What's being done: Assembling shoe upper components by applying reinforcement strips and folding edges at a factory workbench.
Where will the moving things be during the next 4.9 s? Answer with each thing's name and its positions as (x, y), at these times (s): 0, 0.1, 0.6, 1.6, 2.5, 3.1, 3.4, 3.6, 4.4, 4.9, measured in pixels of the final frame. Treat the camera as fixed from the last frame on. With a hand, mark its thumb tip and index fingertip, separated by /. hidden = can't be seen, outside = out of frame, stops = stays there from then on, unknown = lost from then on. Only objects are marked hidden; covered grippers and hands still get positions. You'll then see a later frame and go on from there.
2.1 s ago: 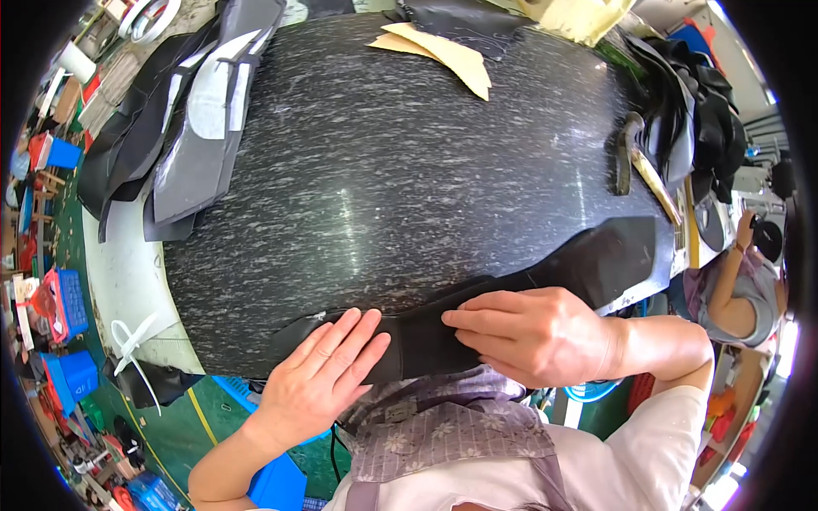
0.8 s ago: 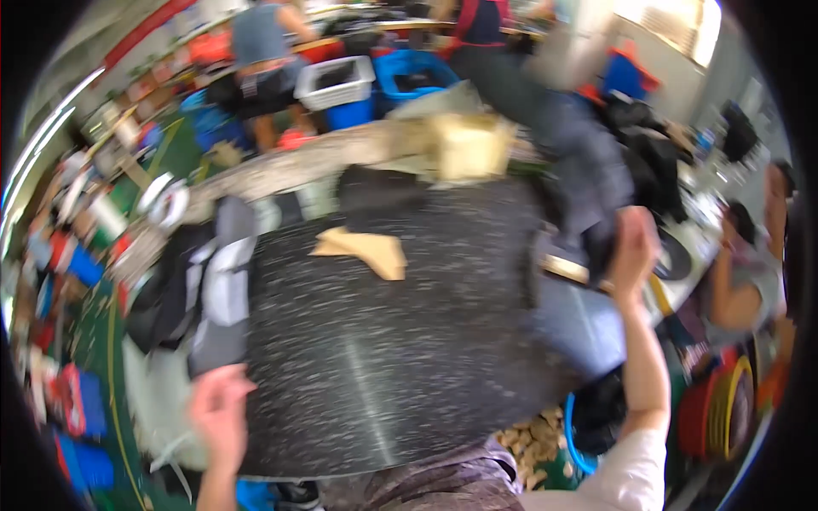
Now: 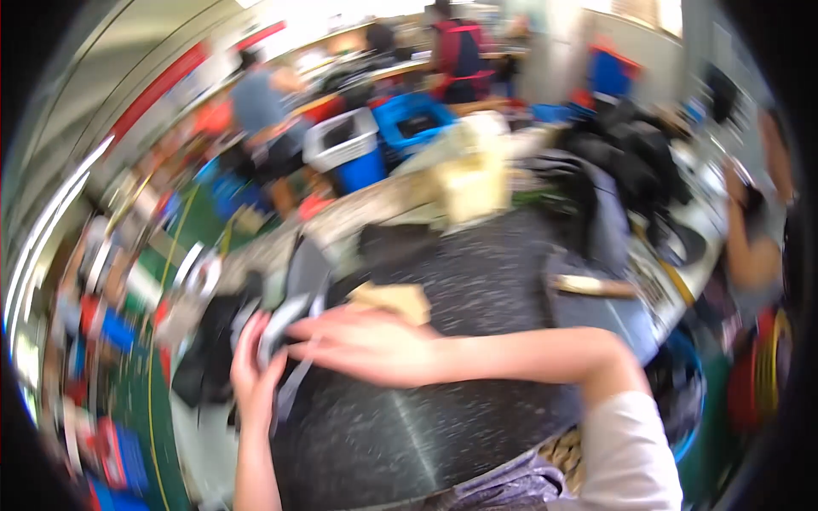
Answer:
black leather shoe upper: (284, 326) (280, 348) (301, 352) (411, 446) (431, 445) stops
white reinforcement strip: hidden hidden hidden (245, 479) (425, 503) (462, 473) (456, 451) (454, 451) (458, 446) (447, 451)
left hand: (278, 364)/(246, 321) (247, 379)/(229, 341) (252, 365)/(254, 379) (226, 456)/(225, 446) (394, 508)/(377, 458) (436, 498)/(437, 486) (445, 474)/(441, 462) (443, 474)/(439, 463) (445, 473)/(448, 454) (438, 467)/(441, 449)
right hand: (335, 365)/(309, 346) (265, 376)/(238, 360) (342, 398)/(314, 400) (424, 496)/(399, 455) outside/(387, 505) (497, 462)/(493, 448) (489, 436)/(488, 419) (487, 451)/(483, 430) (487, 421)/(484, 413) (495, 445)/(467, 440)

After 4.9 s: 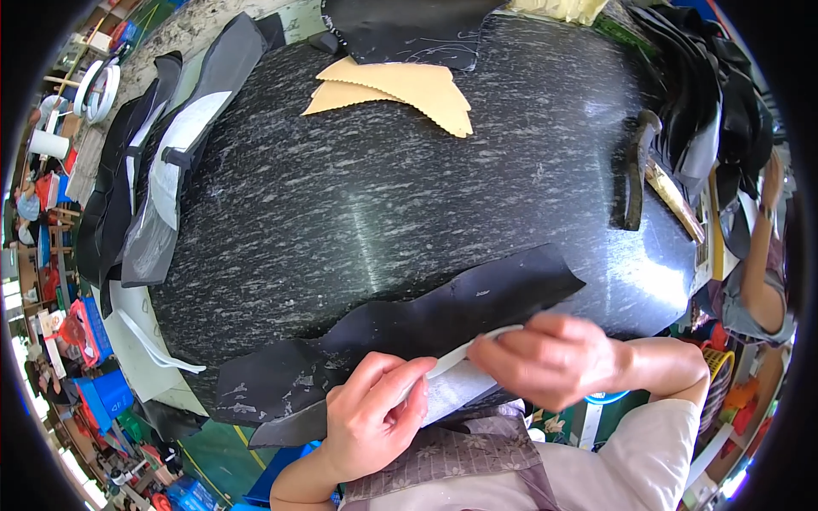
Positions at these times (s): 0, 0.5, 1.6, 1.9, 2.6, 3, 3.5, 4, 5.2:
black leather shoe upper: (415, 347) (405, 364) (386, 367) (385, 366) (404, 359) (412, 359) (426, 370) (437, 380) (445, 378)
white reinforcement strip: (441, 365) (416, 379) (388, 379) (386, 379) (418, 369) (365, 373) (360, 389) (328, 406) (319, 425)
left hand: (420, 383)/(432, 363) (384, 393)/(380, 383) (318, 397)/(305, 392) (312, 386)/(301, 380) (384, 435)/(396, 403) (473, 408)/(470, 399) (468, 364)/(492, 313) (473, 399)/(498, 361) (475, 403)/(494, 368)
right hand: (508, 373)/(477, 361) (465, 397)/(435, 380) (407, 428)/(362, 389) (396, 416)/(334, 387) (460, 414)/(442, 389) (453, 412)/(439, 395) (516, 346)/(532, 336) (549, 323)/(568, 265) (547, 343)/(531, 333)

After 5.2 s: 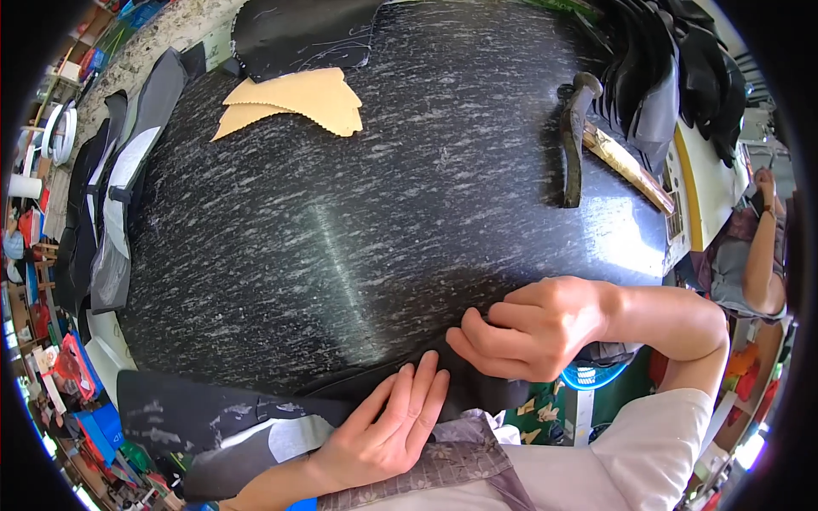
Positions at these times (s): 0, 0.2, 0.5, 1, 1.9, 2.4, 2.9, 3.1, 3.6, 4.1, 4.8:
black leather shoe upper: (377, 383) (376, 383) (376, 383) (349, 391) (377, 395) (364, 413) (352, 411) (371, 401) (408, 348) (644, 39) (655, 49)
black leather shoe upper: (121, 181) (121, 181) (121, 181) (121, 181) (121, 181) (121, 181) (121, 181) (121, 181) (121, 181) (121, 181) (294, 269)
white reinforcement strip: (256, 431) (257, 433) (259, 425) (252, 409) hidden hidden hidden hidden hidden hidden hidden
left hand: (416, 407)/(432, 371) (420, 402)/(436, 367) (419, 395)/(435, 364) (352, 424)/(340, 406) (339, 422)/(351, 402) (298, 423)/(303, 412) (276, 427)/(278, 418) (318, 460)/(305, 443) (379, 427)/(394, 399) (270, 347)/(259, 316) (324, 365)/(317, 338)
right hand: (487, 341)/(463, 332) (495, 342)/(475, 332) (539, 296)/(522, 277) (424, 441)/(386, 383) (427, 412)/(390, 387) (405, 423)/(391, 415) (389, 428)/(341, 425) (383, 436)/(348, 425) (426, 401)/(426, 390) (673, 37)/(681, 38) (350, 374)/(271, 341)

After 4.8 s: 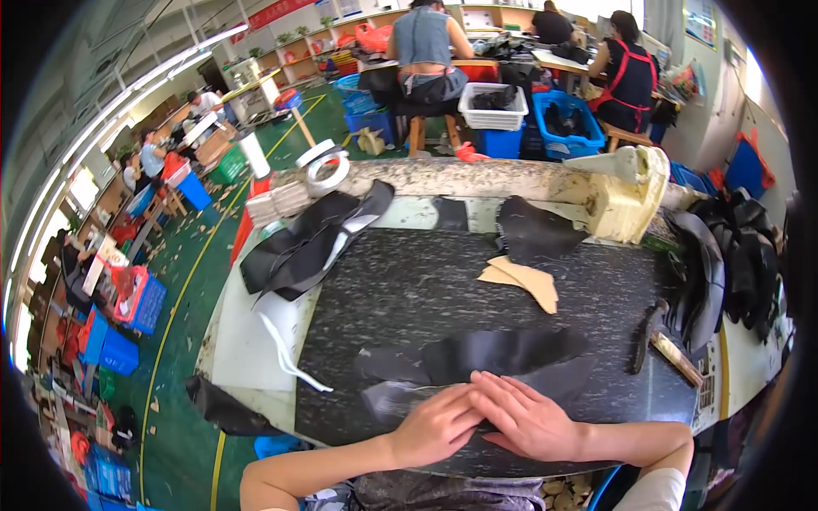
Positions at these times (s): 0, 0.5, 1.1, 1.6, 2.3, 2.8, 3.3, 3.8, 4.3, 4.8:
black leather shoe upper: (473, 373) (479, 423) (471, 421) (480, 419) stops
black leather shoe upper: (313, 240) (318, 215) (412, 249) (426, 247) stops
white reinforcement strip: (288, 360) (288, 360) (288, 360) (428, 403) (425, 401) (489, 416) (494, 465) (501, 438) (494, 430) (502, 427)
white reinforcement strip: (282, 360) (282, 360) (282, 360) (424, 406) (400, 363) (270, 300) stops
left hand: (469, 431)/(486, 408) (287, 244)/(297, 226) (319, 268)/(329, 255) (414, 409)/(420, 393) (356, 381)/(365, 368) (355, 396)/(343, 348) (449, 475)/(471, 456) (469, 449)/(478, 438) (473, 444)/(482, 429) (479, 443)/(491, 415)
right hand: (488, 439)/(471, 394) (490, 472)/(468, 442) (493, 473)/(472, 444) (444, 448)/(451, 381) (446, 392)/(435, 382) (486, 424)/(480, 409) (536, 470)/(537, 462) (541, 434)/(546, 424) (535, 450)/(520, 430) (540, 424)/(542, 420)

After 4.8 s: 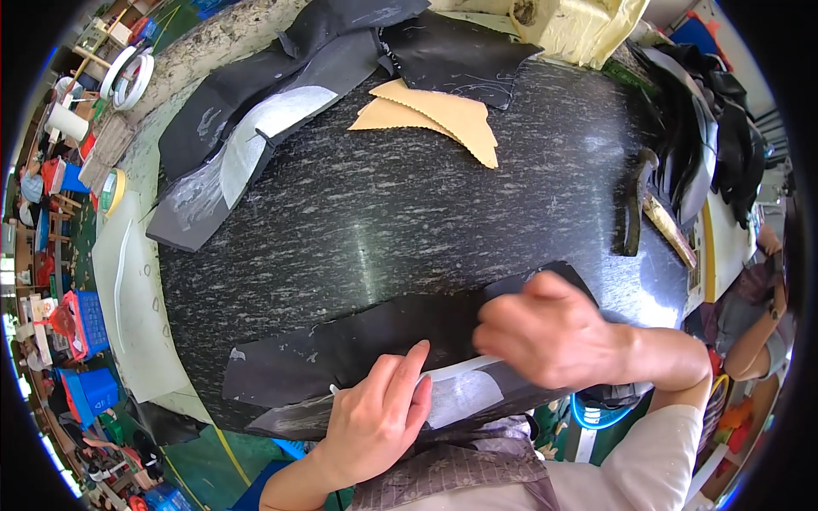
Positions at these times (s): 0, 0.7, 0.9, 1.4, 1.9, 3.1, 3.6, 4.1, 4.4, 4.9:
black leather shoe upper: (415, 358) (409, 363) (406, 364) (389, 367) (395, 363) (425, 394) (437, 402) (443, 396) (438, 405) (422, 413)
white reinforcement strip: (447, 372) (424, 374) (415, 376) (400, 376) (407, 369) (350, 406) (335, 438) (336, 433) (336, 445) hidden
left hand: (423, 383)/(427, 347) (376, 395)/(372, 389) (371, 393)/(373, 384) (343, 394)/(336, 383) (350, 436)/(320, 415) (478, 390)/(496, 346) (470, 415)/(493, 381) (472, 409)/(498, 378) (473, 416)/(490, 379) (407, 424)/(403, 418)
right hand: (504, 347)/(505, 342) (456, 420)/(442, 395) (444, 439)/(426, 393) (407, 435)/(369, 390) (437, 425)/(411, 395) (517, 394)/(515, 373) (548, 353)/(544, 316) (552, 349)/(536, 345) (538, 420)/(526, 403) (497, 422)/(460, 404)

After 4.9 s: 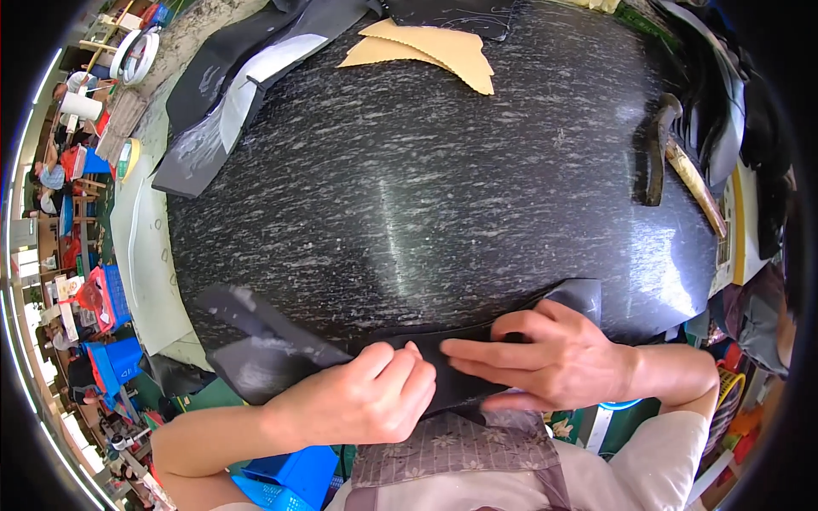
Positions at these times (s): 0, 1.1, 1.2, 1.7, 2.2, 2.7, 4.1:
black leather shoe upper: (415, 364) (450, 366) (449, 364) (437, 365) (418, 363) (456, 348) (717, 68)
left hand: (399, 376)/(395, 368) (394, 384)/(412, 356) (390, 384)/(408, 359) (363, 376)/(377, 351) (361, 368)/(366, 346) (409, 398)/(431, 362) (338, 160)/(326, 104)
right hand: (499, 386)/(459, 359) (497, 381)/(488, 369) (493, 382)/(486, 371) (482, 393)/(473, 378) (452, 397)/(441, 378) (464, 395)/(448, 378) unknown

